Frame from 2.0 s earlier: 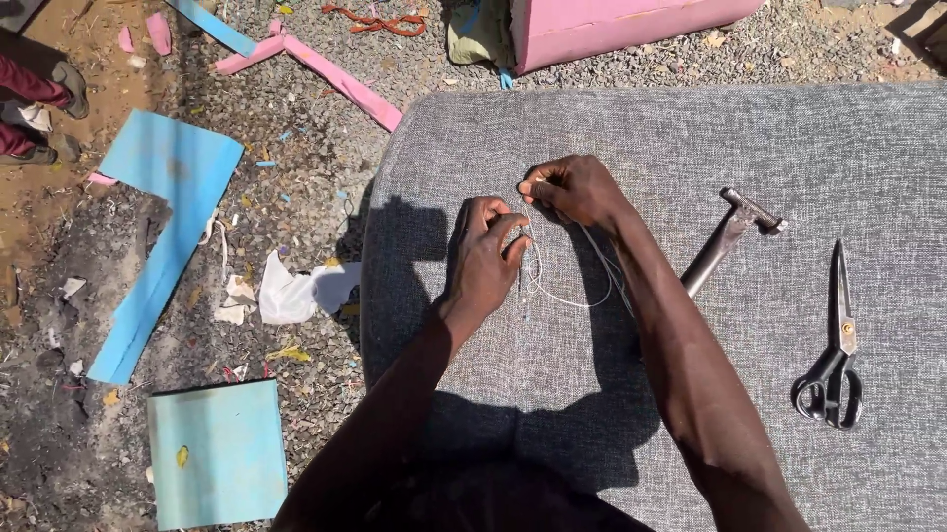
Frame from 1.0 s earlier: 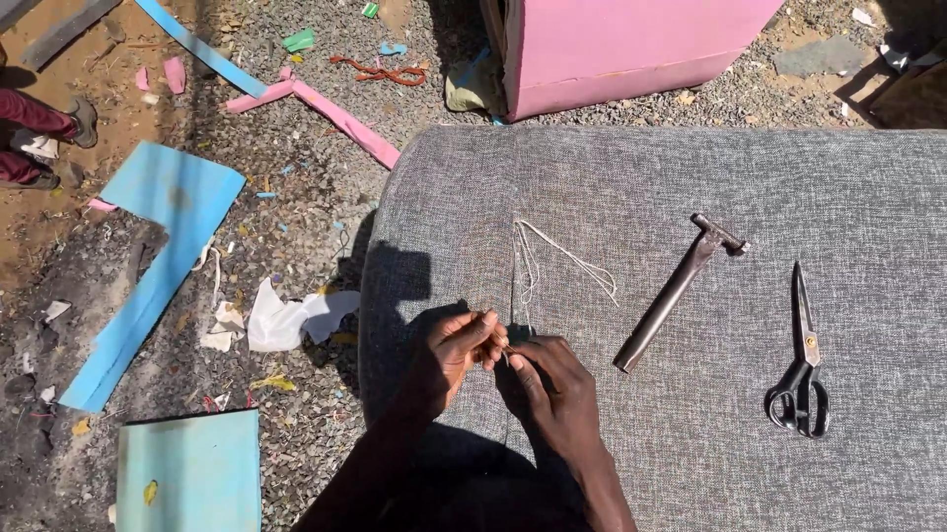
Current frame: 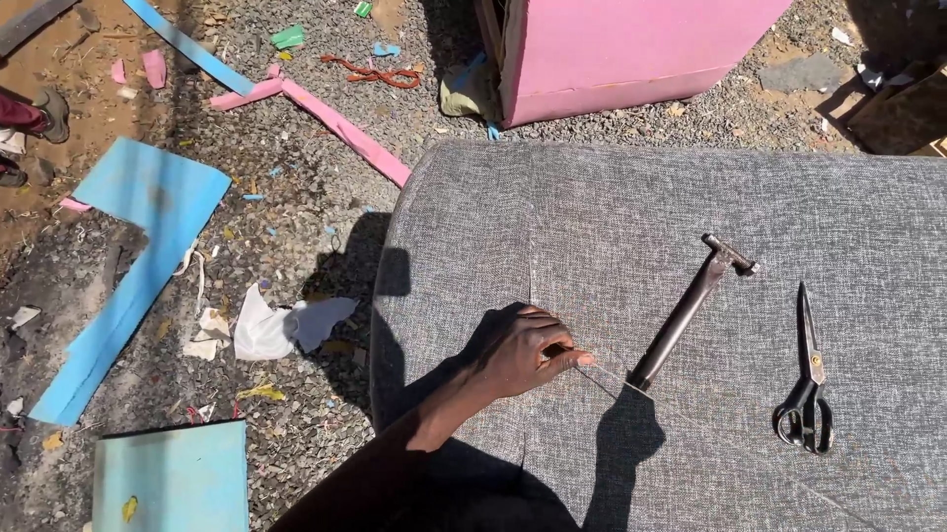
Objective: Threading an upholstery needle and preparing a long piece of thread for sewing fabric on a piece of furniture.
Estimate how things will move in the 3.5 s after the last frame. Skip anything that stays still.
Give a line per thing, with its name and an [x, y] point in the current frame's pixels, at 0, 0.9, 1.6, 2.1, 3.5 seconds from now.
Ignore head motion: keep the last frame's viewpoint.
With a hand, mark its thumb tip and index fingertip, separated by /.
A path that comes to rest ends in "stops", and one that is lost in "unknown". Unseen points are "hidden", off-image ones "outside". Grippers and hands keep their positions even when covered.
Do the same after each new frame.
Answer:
long white thread: [673, 411] [691, 421] [720, 376] [751, 437] [825, 515]
left hand: [586, 357]/[561, 361] [571, 346]/[546, 350] [535, 338]/[517, 312] [545, 351]/[530, 302] [535, 323]/[541, 282]
right hand: [647, 393]/[649, 391] [643, 408]/[639, 388] [674, 431]/[668, 448] [709, 513]/[706, 531] outside

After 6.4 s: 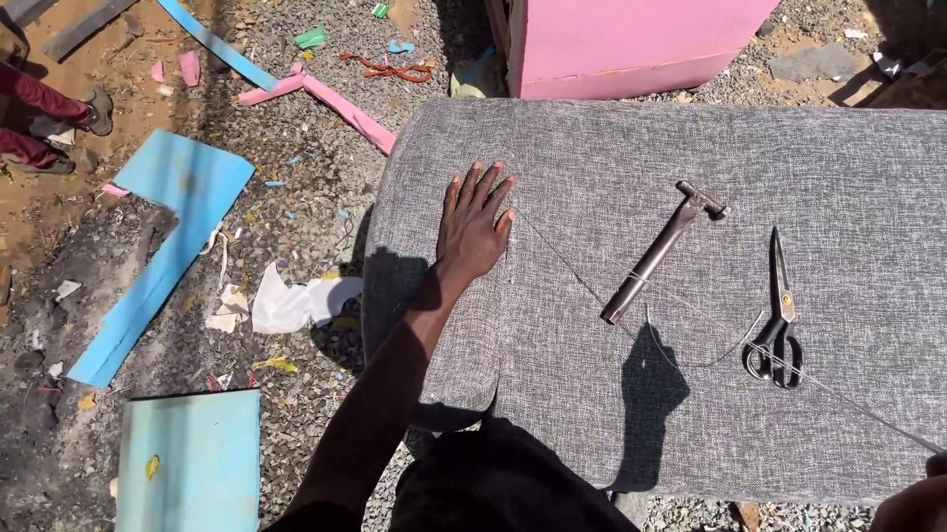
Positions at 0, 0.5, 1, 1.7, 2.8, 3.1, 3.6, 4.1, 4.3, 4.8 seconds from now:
curved upholstery needle: hidden hidden hidden [515, 166] [513, 180] [511, 185] [512, 184] [512, 188] stops
long white thread: hidden hidden [676, 338] [578, 261] [582, 249] [582, 251] [581, 247] [585, 244] [581, 235] [581, 232]
left hand: [511, 211]/[512, 178] [493, 203]/[499, 184] [503, 209]/[501, 184] [512, 211]/[501, 187] [519, 214]/[502, 185] [519, 215]/[502, 183] [524, 218]/[502, 181] [521, 222]/[500, 182] [525, 231]/[499, 182] [525, 239]/[498, 187]

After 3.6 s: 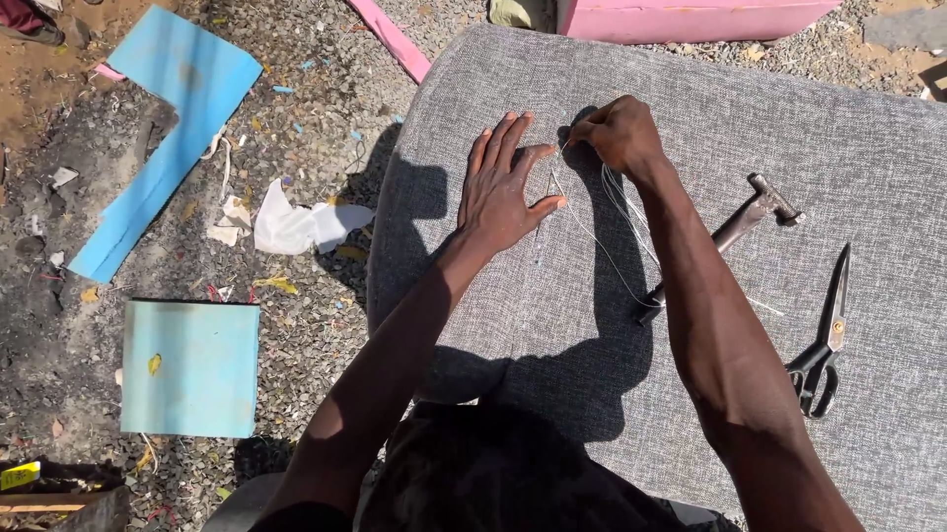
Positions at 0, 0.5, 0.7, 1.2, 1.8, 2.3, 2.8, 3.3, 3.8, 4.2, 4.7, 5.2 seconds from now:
curved upholstery needle: [561, 149] [559, 153] [557, 155] [556, 160] [561, 148] [551, 156] [555, 150] [512, 281] [681, 355] [788, 378] outside [583, 173]
long white thread: [626, 236] [630, 231] [626, 218] [629, 217] [615, 260] [602, 247] [657, 231] [608, 204] [584, 239] [715, 382] [652, 318] [595, 298]
left hand: [569, 196]/[552, 147] [565, 200]/[549, 149] [568, 211]/[549, 148] [566, 220]/[545, 154] [538, 163]/[538, 166] [547, 192]/[550, 182] [553, 189]/[547, 190] [501, 247]/[507, 269] [618, 302]/[633, 277] [600, 296]/[576, 278] [556, 268]/[553, 263] [569, 251]/[540, 283]
right hand: [574, 128]/[570, 139] [560, 149]/[567, 142] [558, 145]/[555, 145] [550, 164]/[556, 164] [570, 133]/[574, 149] [558, 143]/[574, 168] [564, 138]/[578, 137] [516, 309]/[518, 278] [724, 374]/[688, 366] outside outside [616, 180]/[604, 172]

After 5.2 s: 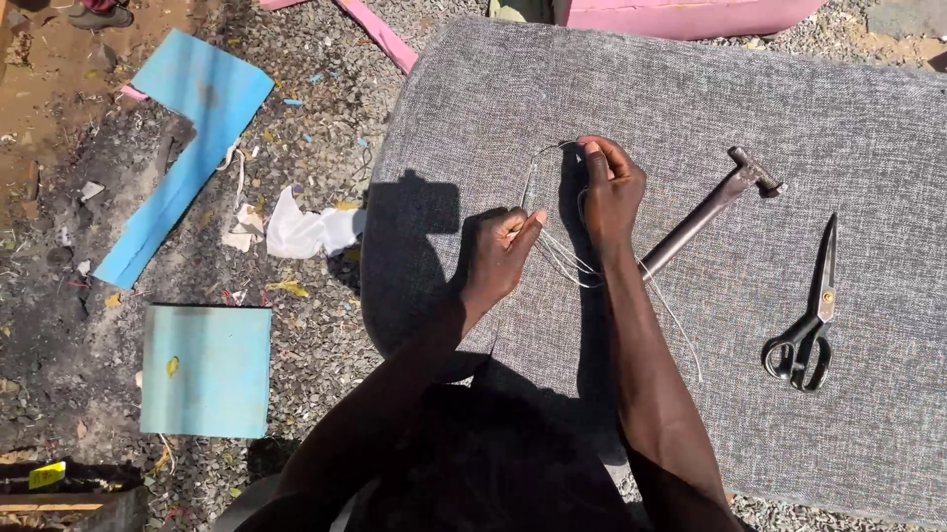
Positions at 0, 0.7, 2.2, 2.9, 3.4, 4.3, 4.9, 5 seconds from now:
curved upholstery needle: [553, 145] [549, 134] [540, 130] [541, 131] [535, 153] [521, 305] [734, 325] [851, 360]
long white thread: [570, 266] [572, 262] [586, 227] [595, 227] [599, 236] [545, 199] [615, 284] [671, 307]
left hand: [543, 221]/[515, 254] [547, 224]/[517, 256] [543, 233]/[529, 252] [592, 308]/[604, 265] [528, 192]/[528, 166] [517, 284]/[521, 293] [584, 261]/[596, 251] [615, 266]/[625, 250]
right hand: [585, 150]/[573, 143] [580, 133]/[563, 131] [551, 112]/[544, 121] [558, 123]/[558, 122] [537, 147]/[540, 137] [535, 319]/[529, 297] [744, 348]/[708, 357] [874, 394]/[824, 400]

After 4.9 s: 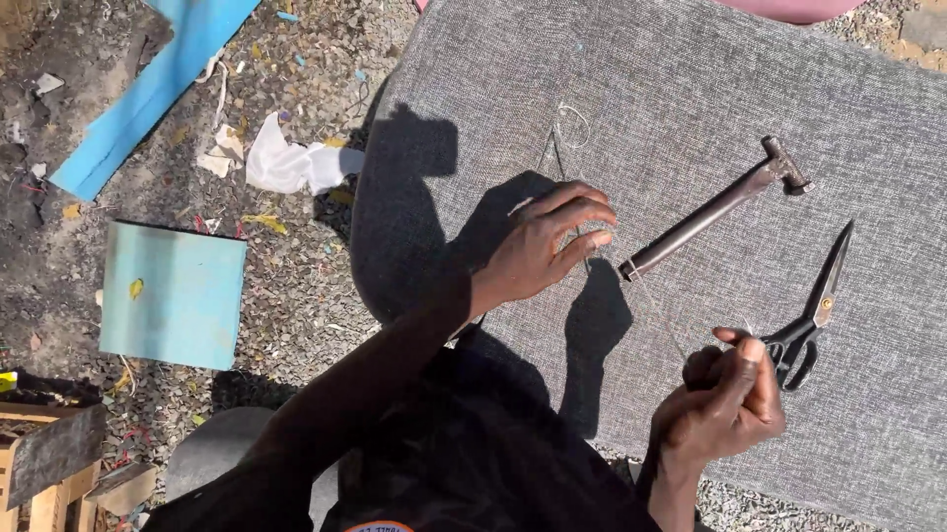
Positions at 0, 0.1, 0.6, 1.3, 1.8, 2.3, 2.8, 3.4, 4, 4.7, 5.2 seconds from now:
curved upholstery needle: [747, 325] [857, 376] [850, 297] [568, 91] [569, 93] [563, 97] [562, 98] [561, 96] [560, 102] [558, 106] [554, 109]
long white thread: [629, 266] [680, 297] [640, 266] [601, 225] [595, 208] [605, 210] [606, 208] [606, 207] [607, 209] [596, 200] [606, 180]
left hand: [601, 237]/[613, 228] [628, 246]/[640, 231] [569, 199]/[569, 198] [556, 184]/[547, 204] [547, 157]/[520, 191] [543, 159]/[520, 193] [542, 159]/[518, 192] [541, 159]/[515, 192] [542, 156]/[517, 192] [541, 163]/[513, 195] [573, 202]/[543, 221]
right hand: [754, 350]/[712, 354] [875, 412]/[820, 411] [849, 334]/[833, 299] [598, 83]/[585, 83] [597, 82]/[582, 84] [578, 82]/[567, 87] [578, 86]/[566, 90] [573, 83]/[567, 91] [582, 99]/[583, 95] [564, 97]/[581, 114] [558, 107]/[580, 123]

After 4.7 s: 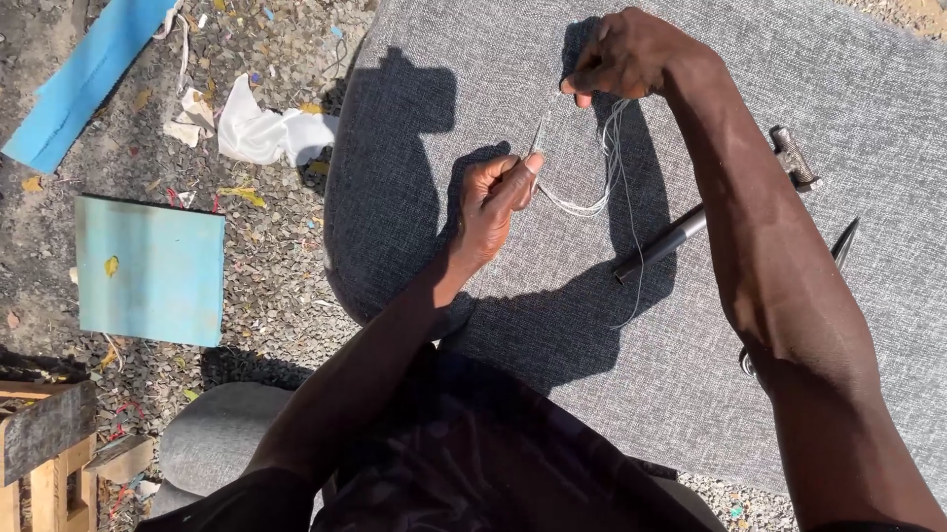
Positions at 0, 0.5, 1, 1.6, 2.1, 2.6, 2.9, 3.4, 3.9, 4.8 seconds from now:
curved upholstery needle: [556, 95] [552, 98] [562, 92] [558, 90] [572, 77] [563, 74] [563, 77] [559, 85] [545, 107] [554, 121]
long white thread: [595, 205] [607, 183] [612, 180] [603, 173] [606, 170] [594, 181] [590, 187] [574, 203] [542, 164] [639, 117]
left hand: [536, 169]/[505, 202] [571, 209]/[537, 228] [573, 212]/[558, 220] [583, 219]/[561, 226] [578, 216]/[559, 224] [579, 217]/[553, 225] [597, 216]/[554, 236] [579, 276]/[590, 241] [535, 166]/[534, 143] [534, 144]/[537, 144]
right hand: [563, 85]/[582, 104] [556, 96]/[581, 114] [571, 73]/[616, 96] [560, 77]/[604, 84] [604, 70]/[591, 59] [583, 30]/[583, 65] [591, 38]/[579, 69] [569, 59]/[578, 81] [550, 76]/[564, 95] [583, 171]/[598, 149]

